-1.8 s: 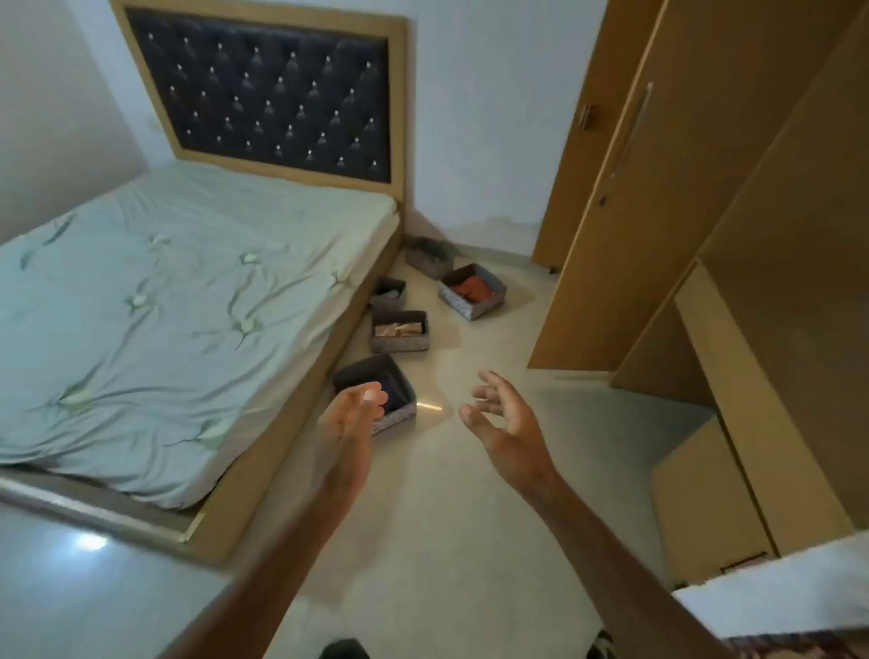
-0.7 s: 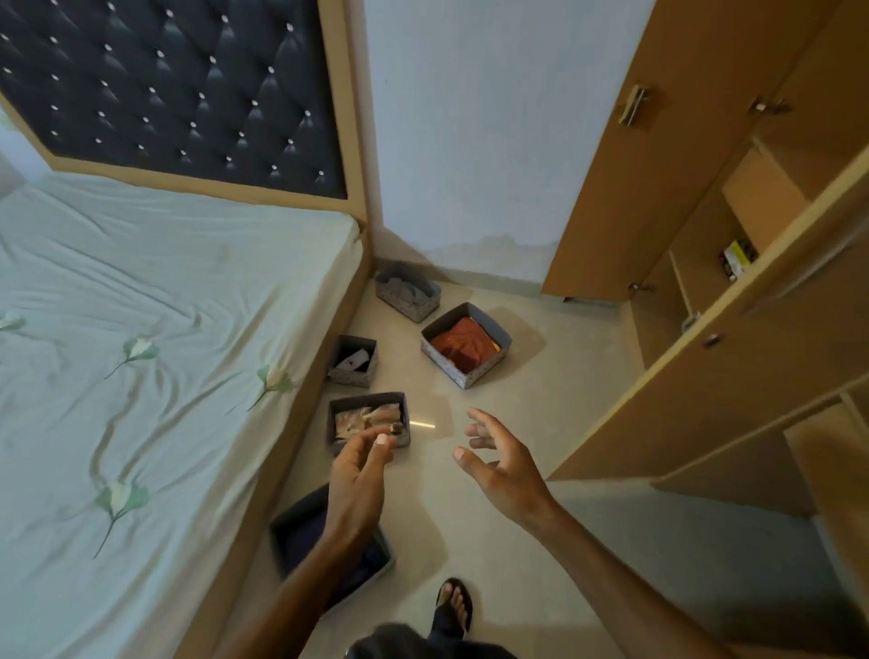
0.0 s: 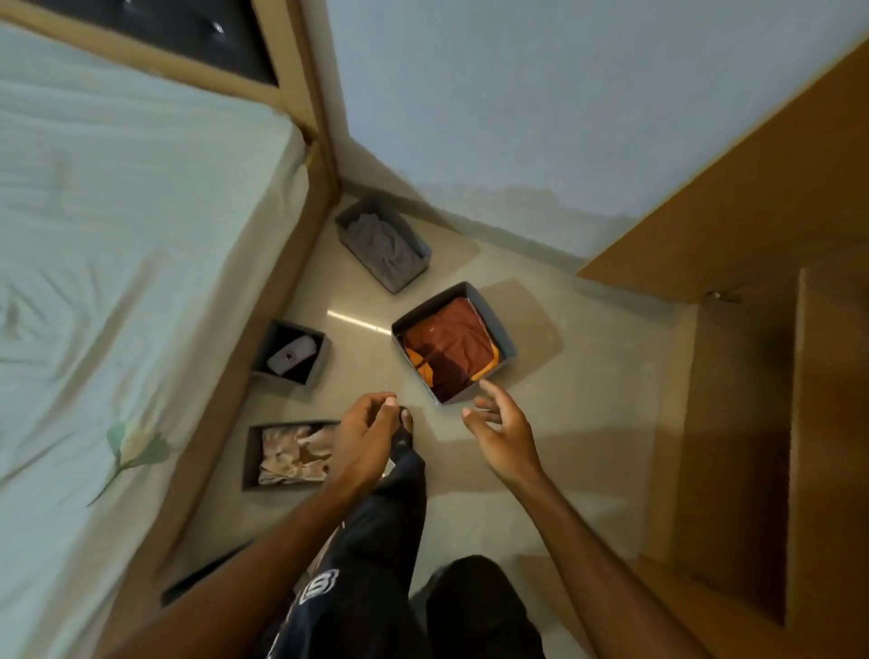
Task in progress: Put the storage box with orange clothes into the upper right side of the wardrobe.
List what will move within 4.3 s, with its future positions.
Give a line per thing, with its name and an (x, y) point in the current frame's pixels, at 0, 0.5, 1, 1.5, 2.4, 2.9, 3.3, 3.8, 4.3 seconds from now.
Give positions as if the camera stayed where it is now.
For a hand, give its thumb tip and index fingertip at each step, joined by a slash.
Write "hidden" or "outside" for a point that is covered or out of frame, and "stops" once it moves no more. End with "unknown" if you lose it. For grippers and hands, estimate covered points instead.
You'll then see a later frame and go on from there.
storage box with orange clothes: (452, 342) (451, 341) (449, 347) (438, 350) (447, 370) (489, 357) (630, 304) outside outside
left hand: (392, 402)/(401, 401) (440, 361)/(437, 368) (422, 357)/(414, 359) (427, 376)/(420, 376) (411, 373)/(410, 373) (435, 345)/(430, 317) (582, 256)/(597, 204) outside outside
right hand: (463, 409)/(479, 381) (469, 350)/(475, 338) (488, 360)/(491, 369) (480, 362)/(481, 371) (491, 359)/(492, 367) (579, 356)/(570, 350) (756, 354)/(742, 325) outside outside

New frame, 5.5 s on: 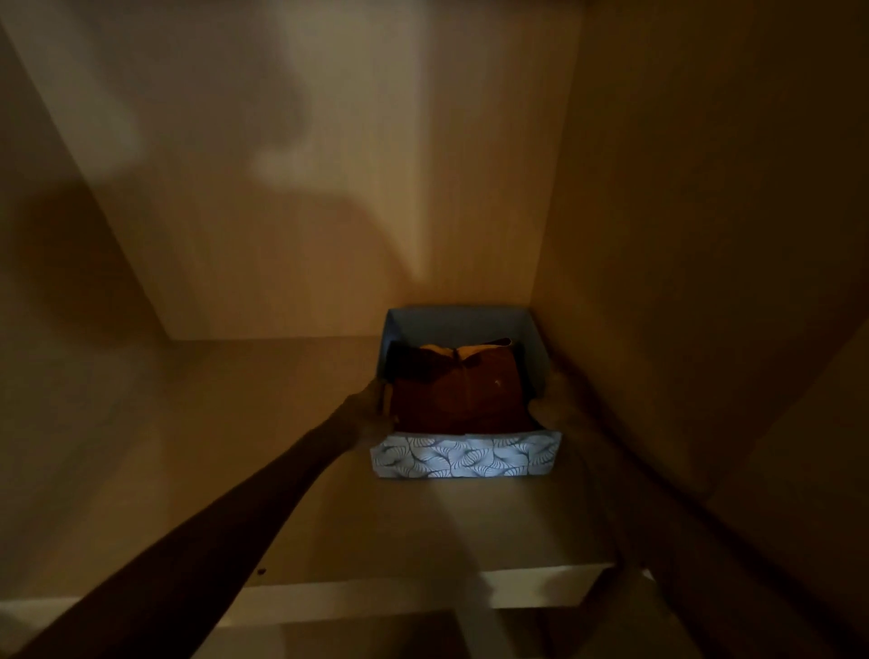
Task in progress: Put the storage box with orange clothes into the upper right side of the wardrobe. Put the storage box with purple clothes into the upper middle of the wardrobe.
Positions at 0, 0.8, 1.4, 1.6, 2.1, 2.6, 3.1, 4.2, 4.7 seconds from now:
storage box with orange clothes: (464, 394) (461, 370) (475, 361) (476, 361) (474, 361) (465, 370) hidden hidden hidden
left hand: (403, 414)/(386, 374) (406, 455)/(392, 401) (450, 453)/(431, 380) (447, 452)/(429, 378) (438, 450)/(421, 386) (335, 599)/(317, 567) outside unknown
right hand: (535, 404)/(537, 375) (509, 407)/(524, 412) (504, 439)/(516, 364) (501, 433)/(520, 366) (505, 437)/(523, 375) (396, 551)/(403, 506) outside unknown

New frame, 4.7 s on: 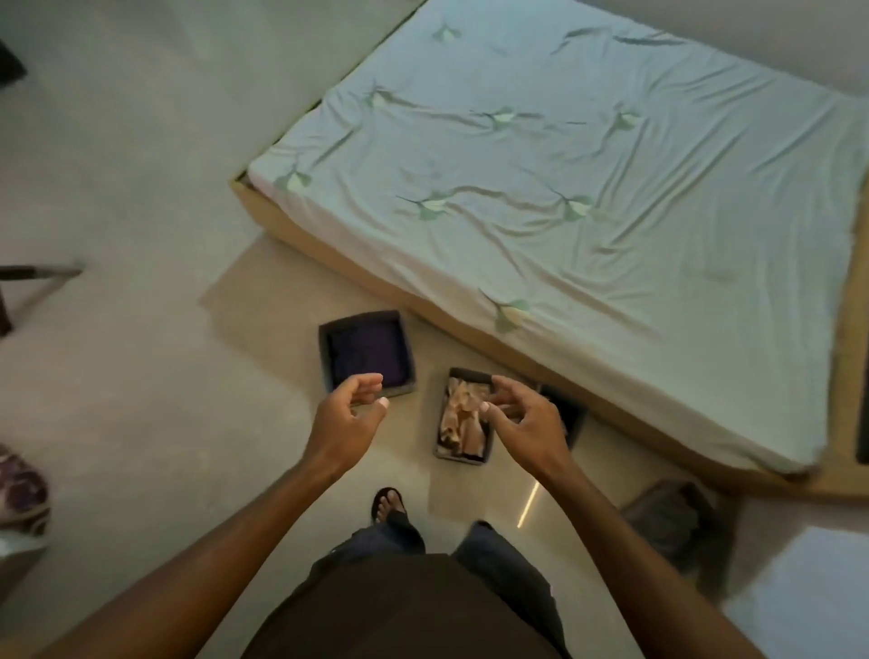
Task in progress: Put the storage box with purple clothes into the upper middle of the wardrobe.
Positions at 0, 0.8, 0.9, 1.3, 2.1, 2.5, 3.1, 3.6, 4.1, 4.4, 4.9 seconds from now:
storage box with purple clothes: (365, 353) (365, 353) (365, 353) (362, 351) (351, 360) (348, 369) (347, 341) (436, 352) (599, 607) outside hidden
left hand: (385, 400)/(382, 378) (339, 380)/(336, 376) (347, 391)/(343, 388) (339, 392)/(332, 388) (332, 396)/(321, 390) (318, 397)/(320, 391) (282, 369)/(286, 351) (352, 332)/(384, 298) (545, 489)/(602, 466) outside outside
right hand: (484, 406)/(493, 376) (393, 363)/(402, 353) (399, 373)/(405, 361) (394, 393)/(399, 390) (390, 366)/(391, 353) (392, 366)/(390, 367) (416, 358)/(405, 353) (507, 432)/(517, 409) outside outside unknown

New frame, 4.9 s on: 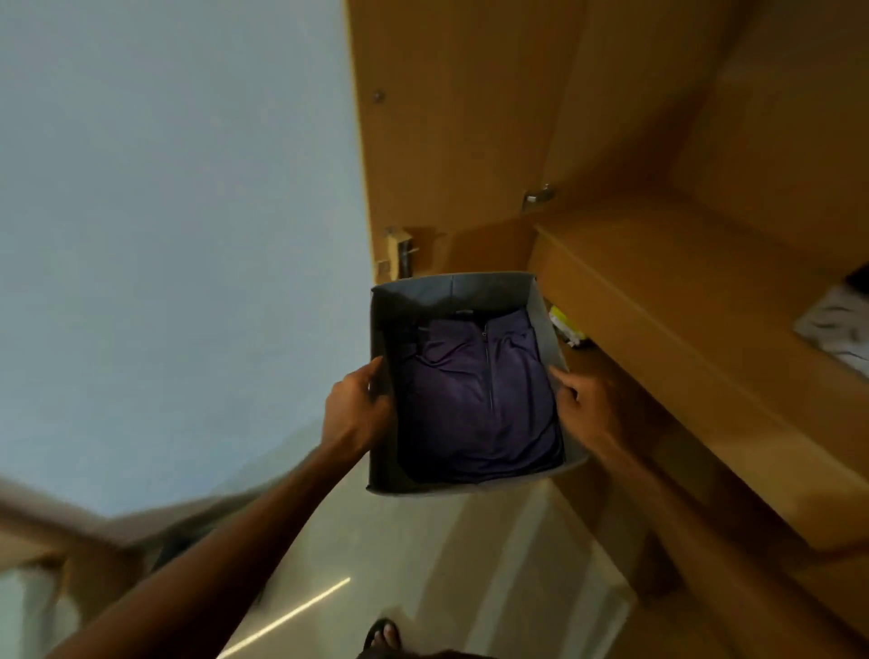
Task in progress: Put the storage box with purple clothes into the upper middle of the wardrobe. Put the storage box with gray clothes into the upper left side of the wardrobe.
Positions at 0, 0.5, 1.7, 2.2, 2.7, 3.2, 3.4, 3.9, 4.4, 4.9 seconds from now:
storage box with purple clothes: (471, 383) (570, 315) (724, 259) (748, 239) (751, 236) (760, 236) stops
left hand: (379, 399)/(384, 359) (493, 290)/(503, 261) (659, 225)/(655, 233) (659, 257)/(686, 210) (660, 255)/(698, 198) (672, 248)/(712, 202) (675, 248)/(712, 202) (650, 238)/(655, 224) (520, 310)/(519, 305) (370, 414)/(364, 403)
right hand: (566, 386)/(552, 362) (666, 335)/(659, 312) (789, 297)/(794, 302) (779, 262)/(781, 269) (777, 284)/(766, 281) (795, 277)/(787, 274) (794, 275)/(786, 274) (720, 263)/(735, 252) (580, 301)/(580, 292) (416, 366)/(407, 358)

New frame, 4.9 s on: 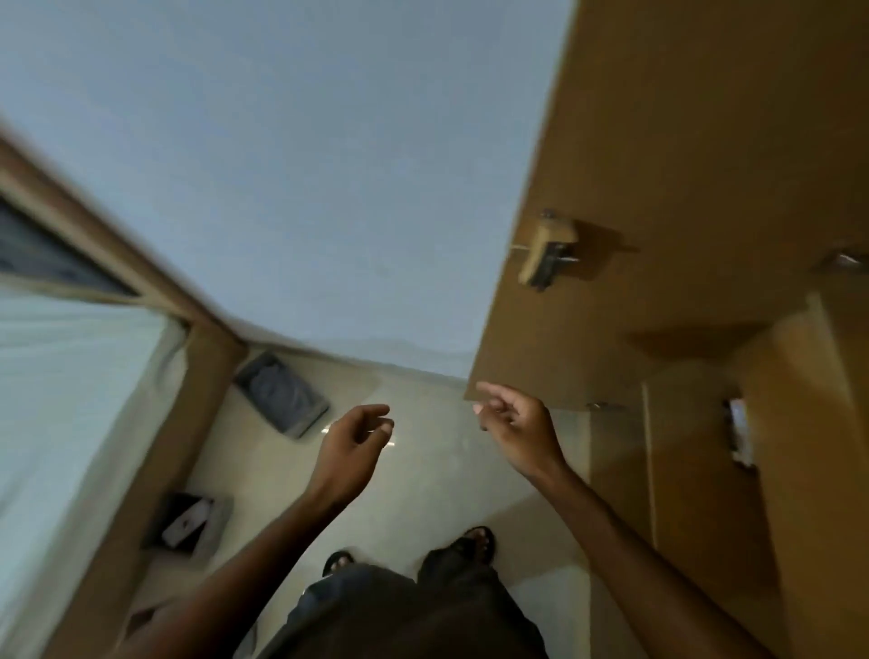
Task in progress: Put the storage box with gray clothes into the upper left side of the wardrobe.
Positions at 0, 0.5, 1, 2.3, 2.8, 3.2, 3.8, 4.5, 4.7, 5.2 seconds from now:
storage box with gray clothes: (281, 394) (281, 394) (281, 394) (261, 400) (203, 427) (211, 458) (475, 534) (839, 448) outside outside
left hand: (388, 428)/(391, 411) (128, 493)/(129, 474) (143, 404)/(145, 398) (239, 423)/(241, 415) (156, 459)/(166, 446) (145, 488)/(165, 453) (402, 507)/(438, 468) (750, 372)/(816, 342) (820, 341)/outside outside
right hand: (478, 407)/(477, 387) (201, 426)/(201, 408) (197, 360)/(198, 354) (292, 397)/(290, 390) (245, 428)/(250, 412) (261, 480)/(272, 451) (526, 620)/(561, 567) outside outside outside

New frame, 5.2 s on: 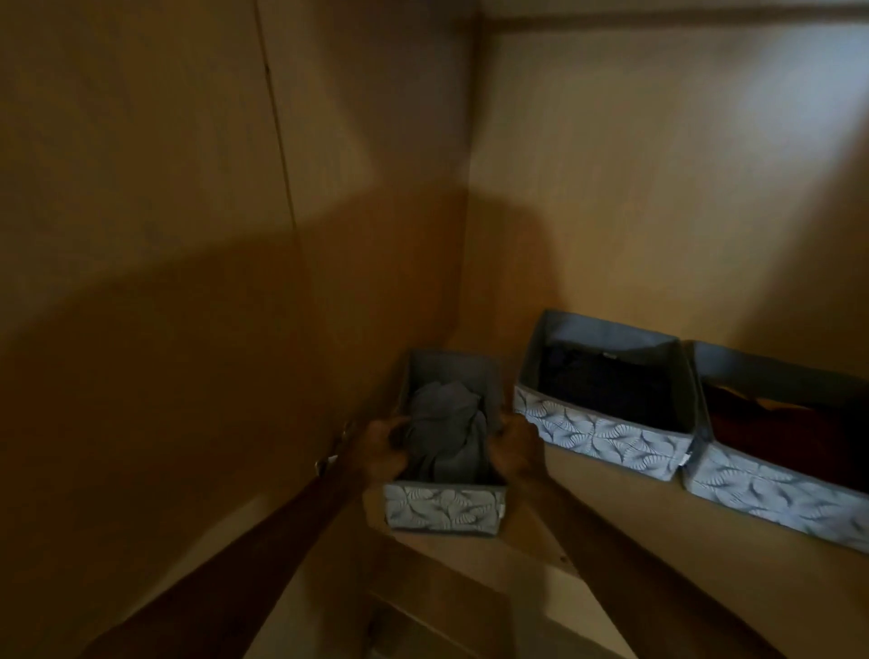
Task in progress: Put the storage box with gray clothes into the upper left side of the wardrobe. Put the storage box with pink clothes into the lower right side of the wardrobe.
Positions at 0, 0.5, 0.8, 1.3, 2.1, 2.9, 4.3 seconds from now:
storage box with gray clothes: (447, 442) (453, 383) (459, 367) (467, 352) (475, 343) (466, 351) hidden
left hand: (414, 453)/(423, 429) (407, 400)/(414, 388) (426, 388)/(432, 372) (445, 414)/(445, 353) (453, 397)/(453, 346) (384, 549)/(389, 539) unknown
right hand: (497, 430)/(492, 425) (462, 435)/(467, 396) (484, 411)/(488, 400) (489, 387)/(497, 389) (493, 375)/(498, 361) (444, 532)/(439, 512) unknown

